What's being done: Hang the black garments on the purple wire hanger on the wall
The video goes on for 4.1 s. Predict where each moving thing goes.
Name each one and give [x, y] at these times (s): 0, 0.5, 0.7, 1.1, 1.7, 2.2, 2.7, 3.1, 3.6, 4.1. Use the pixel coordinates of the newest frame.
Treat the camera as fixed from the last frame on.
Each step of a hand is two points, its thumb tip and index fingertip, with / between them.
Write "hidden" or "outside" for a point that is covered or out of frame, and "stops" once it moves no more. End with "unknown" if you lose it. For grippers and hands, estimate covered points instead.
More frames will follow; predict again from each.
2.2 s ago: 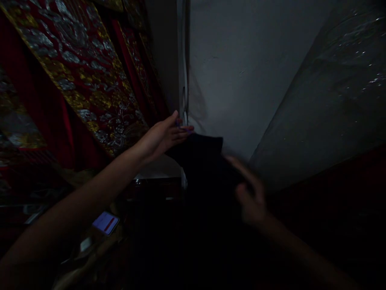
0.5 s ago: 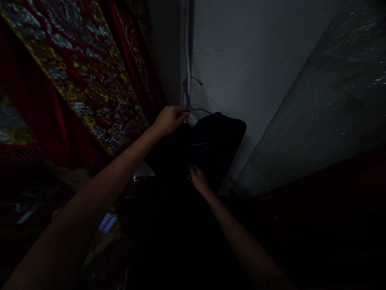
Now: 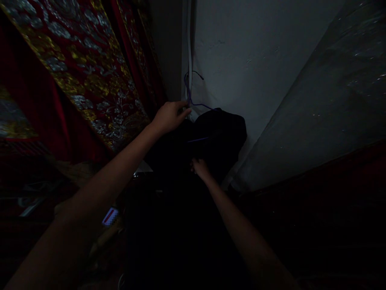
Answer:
black dress: [188, 177] [190, 175] [190, 173] [187, 166] [184, 178] [186, 181] [181, 202] [191, 227] [189, 204] [187, 200]
left hand: [191, 111]/[190, 110] [189, 188]/[188, 182] [188, 183]/[188, 186] [193, 172]/[194, 170] [183, 120]/[182, 122] [181, 116]/[180, 119] [153, 166]/[156, 166] [188, 167]/[189, 167] [179, 186]/[174, 191] [156, 145]/[152, 146]
right hand: [191, 157]/[191, 166] [190, 179]/[190, 190] [184, 173]/[187, 183] [190, 119]/[191, 129] [191, 139]/[190, 148] [189, 134]/[193, 142] [196, 171]/[195, 179] [186, 181]/[186, 170] [204, 133]/[198, 129] [210, 137]/[216, 143]

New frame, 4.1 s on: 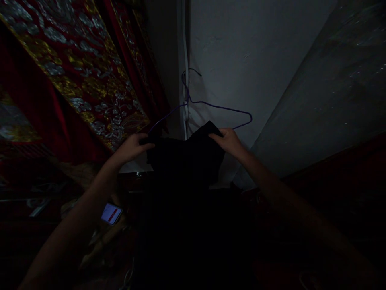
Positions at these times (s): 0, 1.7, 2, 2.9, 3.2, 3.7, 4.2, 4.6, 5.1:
black dress: [187, 197] [190, 186] [188, 176] [183, 185] [189, 172] [190, 186] [188, 187] [183, 180] [190, 170]
purple wire hanger: [189, 105] [179, 106] [168, 96] [201, 107] [197, 77] [201, 99] [190, 99] stops
left hand: [155, 144]/[152, 145] [159, 115]/[160, 118] [157, 109]/[155, 113] unknown

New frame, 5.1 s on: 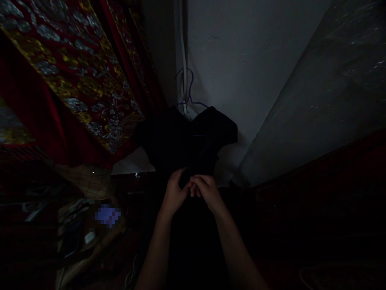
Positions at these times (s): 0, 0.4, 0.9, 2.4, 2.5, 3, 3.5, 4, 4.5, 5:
black dress: [190, 171] [187, 173] [189, 181] [179, 194] [183, 197] [191, 218] [187, 202] [188, 201] [191, 191] [191, 182]
purple wire hanger: [190, 102] [190, 102] [190, 102] [190, 102] [190, 102] [190, 102] [190, 102] [201, 99] [190, 100] [189, 99]
left hand: [191, 180]/[187, 169] [199, 183]/[200, 186] [189, 125]/[192, 127] unknown
right hand: [191, 177]/[190, 187] [199, 122]/[197, 129] [193, 129]/[192, 139] [190, 170]/[190, 179] [193, 168]/[192, 177] [186, 170]/[182, 169] [200, 133]/[206, 140] [214, 136]/[220, 145] [243, 116]/[239, 126] unknown

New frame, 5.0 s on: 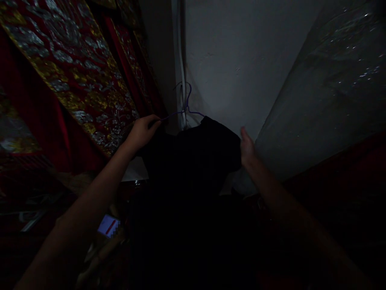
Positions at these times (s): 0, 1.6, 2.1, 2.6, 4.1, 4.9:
black dress: [190, 189] [182, 212] [172, 191] [189, 192] [190, 181] [189, 183]
purple wire hanger: [186, 112] [183, 128] [162, 100] [187, 108] [181, 116] [181, 116]
left hand: [162, 122]/[165, 122] [199, 133]/[204, 137] [163, 94]/[161, 103] [191, 99]/[187, 102] [189, 192]/[191, 193] [188, 193]/[190, 193]

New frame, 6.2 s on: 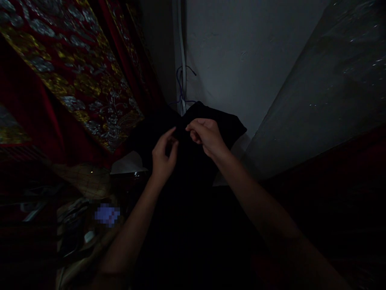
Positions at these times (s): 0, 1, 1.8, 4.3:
black dress: [187, 177] [179, 197] [193, 205] [190, 173]
purple wire hanger: [182, 100] [182, 100] [182, 100] [171, 89]
left hand: [178, 144]/[176, 131] [150, 164]/[154, 168] [185, 188]/[189, 184] [154, 104]/[154, 107]
right hand: [188, 123]/[188, 130] [187, 172]/[187, 177] [200, 139]/[193, 135] [256, 82]/[225, 96]

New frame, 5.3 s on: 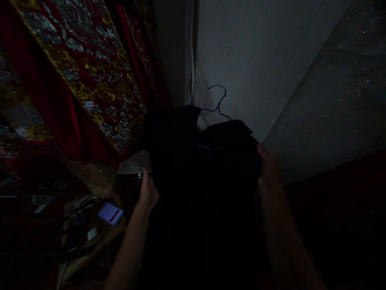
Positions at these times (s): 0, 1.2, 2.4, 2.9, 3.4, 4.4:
black dress: [202, 193] [190, 183] [189, 174] [191, 184] [182, 189] [193, 207]
purple wire hanger: [217, 111] [197, 107] stops
left hand: [155, 164]/[170, 168] [194, 186]/[187, 175] [198, 186]/[198, 189] [199, 122]/[200, 125] [147, 146]/[149, 150] [187, 181]/[186, 186]
right hand: [255, 144]/[249, 145] [196, 182]/[197, 187] [204, 121]/[201, 124] [200, 119]/[198, 131] [196, 159]/[194, 169] [201, 136]/[201, 132]

